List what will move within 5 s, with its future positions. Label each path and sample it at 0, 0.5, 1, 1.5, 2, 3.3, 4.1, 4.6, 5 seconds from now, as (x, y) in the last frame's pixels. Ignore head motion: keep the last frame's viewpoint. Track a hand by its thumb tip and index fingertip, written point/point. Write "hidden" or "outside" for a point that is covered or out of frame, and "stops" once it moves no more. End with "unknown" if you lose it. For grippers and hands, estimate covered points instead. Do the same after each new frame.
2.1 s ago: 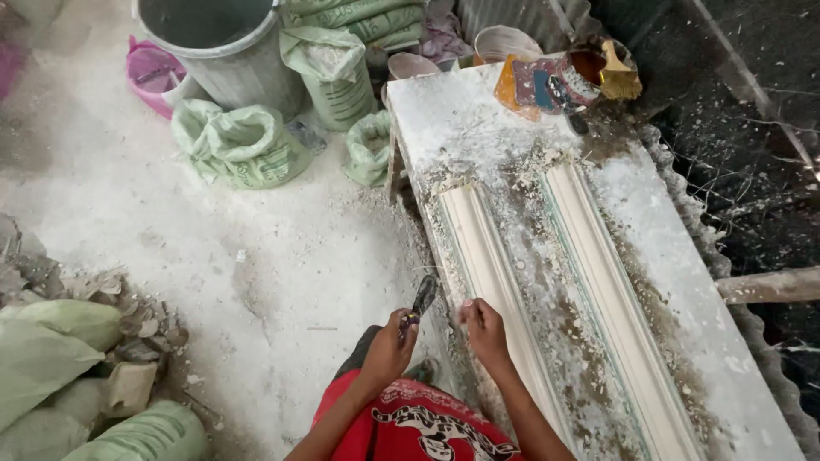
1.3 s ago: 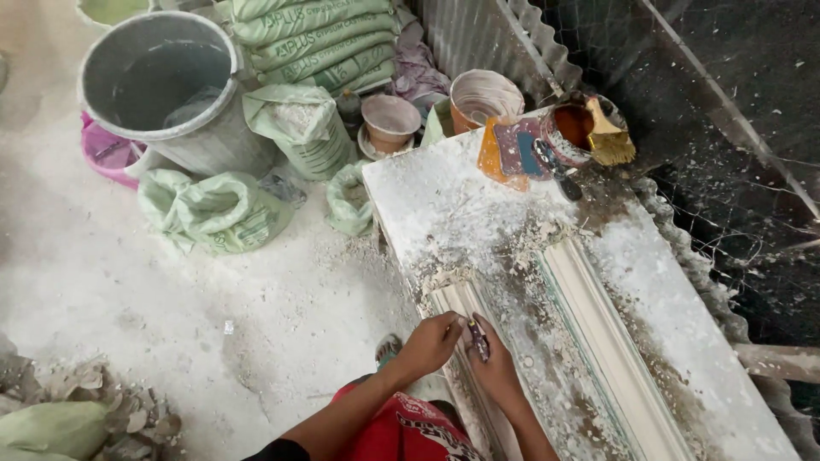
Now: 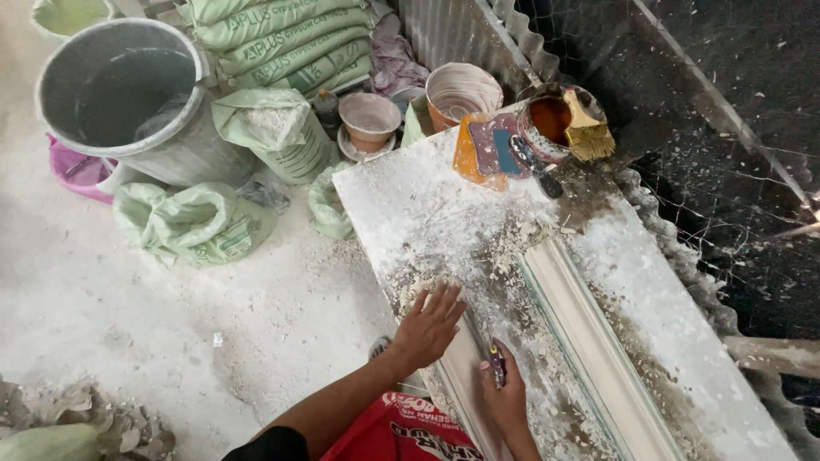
small metal scraper with purple handle: (493, 348) (489, 353) (487, 352) (488, 354) (475, 355) (447, 321) (446, 302) (440, 295) (446, 313)
left hand: (457, 329)/(461, 300) (458, 325)/(456, 300) (457, 326)/(455, 295) (457, 324)/(454, 295) (450, 317)/(456, 290) (431, 308)/(434, 303) (431, 289)/(430, 288) (413, 287)/(426, 280) (431, 301)/(435, 296)
right hand: (485, 363)/(497, 342) (482, 368)/(492, 345) (481, 366)/(491, 343) (484, 373)/(492, 347) (473, 372)/(481, 350) (450, 341)/(455, 318) (449, 322)/(452, 300) (443, 311)/(447, 294) (450, 332)/(453, 310)

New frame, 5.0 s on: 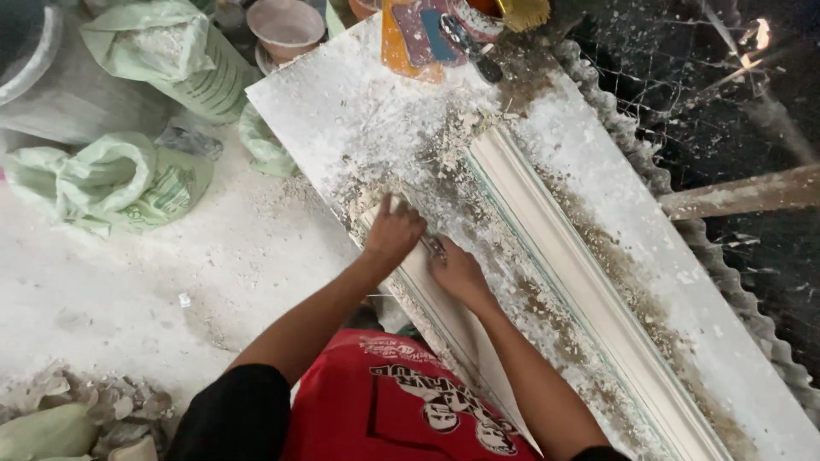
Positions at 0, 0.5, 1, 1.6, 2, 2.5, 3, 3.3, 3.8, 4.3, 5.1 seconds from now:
small metal scraper with purple handle: (429, 239) (446, 230) (425, 205) (432, 221) (474, 293) (456, 277) (458, 282) (456, 282) (422, 237) (469, 263) (450, 238)
left hand: (413, 230)/(416, 225) (402, 214)/(394, 190) (397, 205)/(391, 182) (396, 210)/(391, 186) (395, 208)/(393, 185) (438, 267)/(444, 257) (436, 264)/(436, 261) (430, 260)/(432, 257) (405, 228)/(404, 217) (441, 264)/(432, 232) (448, 270)/(436, 237)
right hand: (435, 256)/(436, 236) (448, 245)/(444, 243) (425, 218)/(425, 219) (431, 231)/(430, 220) (477, 312)/(479, 291) (461, 303)/(463, 275) (460, 301)/(458, 275) (458, 301)/(455, 276) (426, 254)/(427, 237) (467, 279)/(467, 271) (449, 249)/(451, 248)

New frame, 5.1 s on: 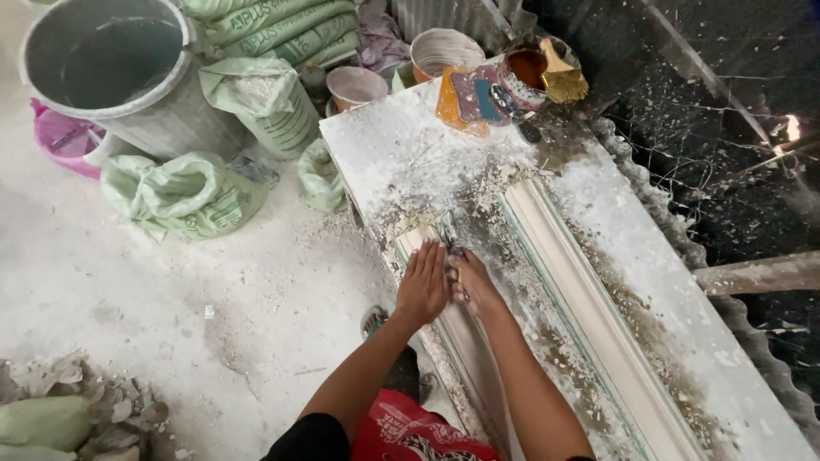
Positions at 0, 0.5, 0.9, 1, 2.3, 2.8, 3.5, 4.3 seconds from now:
small metal scraper with purple handle: (452, 250) (478, 294) (421, 260) (392, 289) (456, 222) (475, 276) (449, 246) (468, 286)
left hand: (447, 278)/(439, 246) (445, 277)/(438, 248) (406, 292)/(409, 277) (399, 311)/(404, 299) (439, 218)/(438, 212) (451, 262)/(466, 269) (430, 225)/(452, 237) (452, 269)/(459, 269)
right hand: (450, 260)/(452, 260) (478, 308)/(476, 302) (425, 282)/(423, 266) (402, 315)/(408, 290) (518, 413)/(551, 441) (496, 393)/(546, 428) (488, 396)/(540, 428) (490, 396)/(539, 431)

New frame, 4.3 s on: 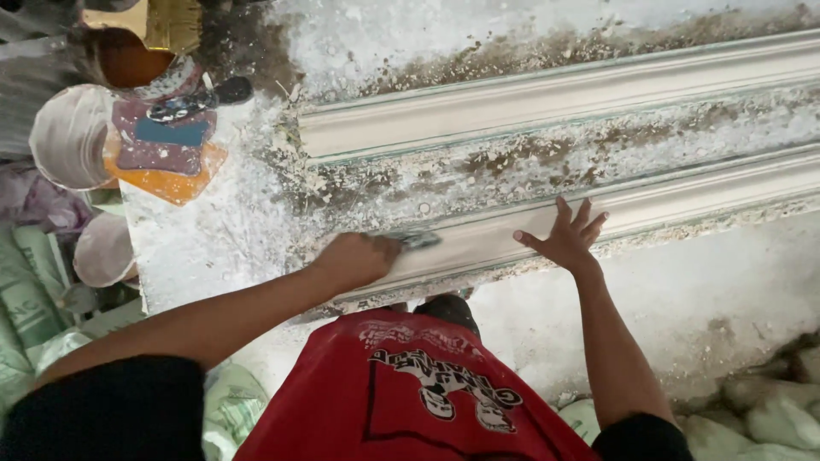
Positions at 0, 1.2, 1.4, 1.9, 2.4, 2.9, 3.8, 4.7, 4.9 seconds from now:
small metal scraper with purple handle: (404, 242) (449, 231) (460, 226) (437, 216) (324, 242) (494, 216) (462, 225) (509, 230) (524, 212)
left hand: (380, 255)/(383, 246) (430, 245)/(430, 240) (442, 235)/(444, 232) (433, 231)/(420, 232) (314, 257)/(325, 233) (483, 229)/(492, 224) (434, 234)/(446, 220) (491, 253)/(487, 248) (546, 246)/(549, 246)
right hand: (517, 240)/(563, 198) (518, 236)/(565, 193) (515, 236)/(558, 192) (520, 235)/(565, 195) (521, 237)/(566, 195) (522, 242)/(568, 201) (526, 239)/(555, 201) (541, 246)/(565, 207) (550, 228)/(572, 193)

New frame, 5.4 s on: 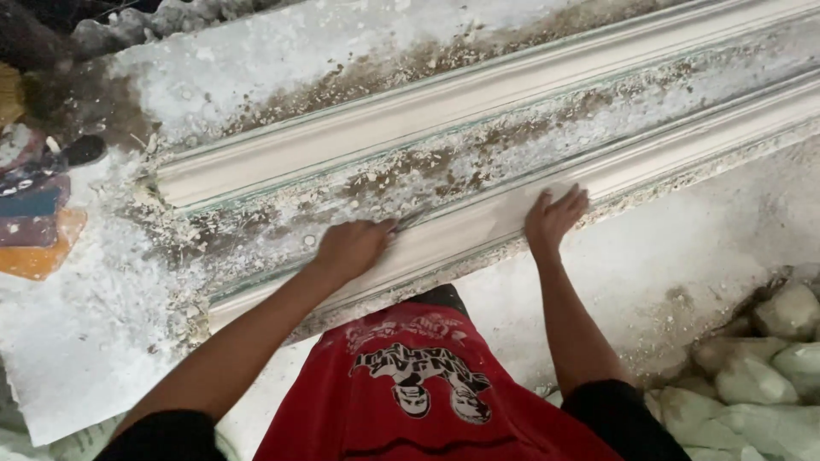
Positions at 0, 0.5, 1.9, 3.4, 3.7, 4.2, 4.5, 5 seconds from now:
small metal scraper with purple handle: (398, 224) (410, 212) (429, 221) (503, 197) (458, 212) (477, 207) (476, 196) (347, 234)
left hand: (389, 241)/(394, 227) (402, 228)/(406, 211) (394, 243)/(407, 224) (475, 220)/(473, 218) (439, 227)/(443, 215) (463, 228)/(461, 225) (465, 209)/(465, 210) (340, 252)/(342, 237)
right hand: (549, 188)/(580, 180) (563, 177)/(597, 174) (565, 175)/(589, 169) (564, 180)/(584, 172) (562, 180)/(581, 171) (567, 181)/(586, 172) (563, 181)/(580, 170) (557, 179)/(565, 166)

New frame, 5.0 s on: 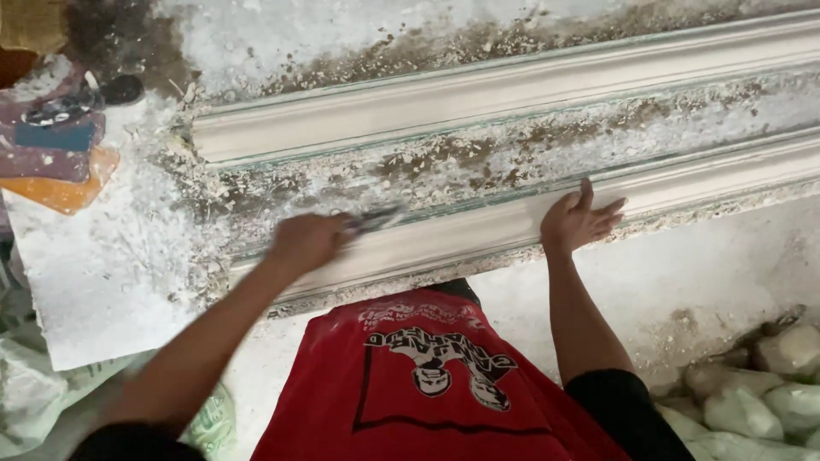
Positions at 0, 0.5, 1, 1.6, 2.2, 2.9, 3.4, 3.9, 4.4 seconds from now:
small metal scraper with purple handle: (361, 223) (447, 205) (561, 184) (585, 210) (586, 205) (567, 203) (589, 197) (617, 194) (467, 210)
left hand: (353, 240)/(356, 226) (436, 216)/(452, 204) (545, 191)/(545, 190) (554, 224)/(576, 204) (554, 221)/(570, 205) (542, 211)/(557, 196) (575, 205)/(568, 196) (604, 203)/(597, 198) (470, 221)/(463, 212)
right hand: (575, 192)/(585, 180) (569, 197)/(584, 181) (567, 203)/(589, 184) (671, 188)/(691, 169) (672, 190)/(683, 171) (672, 192)/(681, 173) (670, 192)/(683, 172) (670, 193)/(697, 169) (673, 192)/(681, 171)

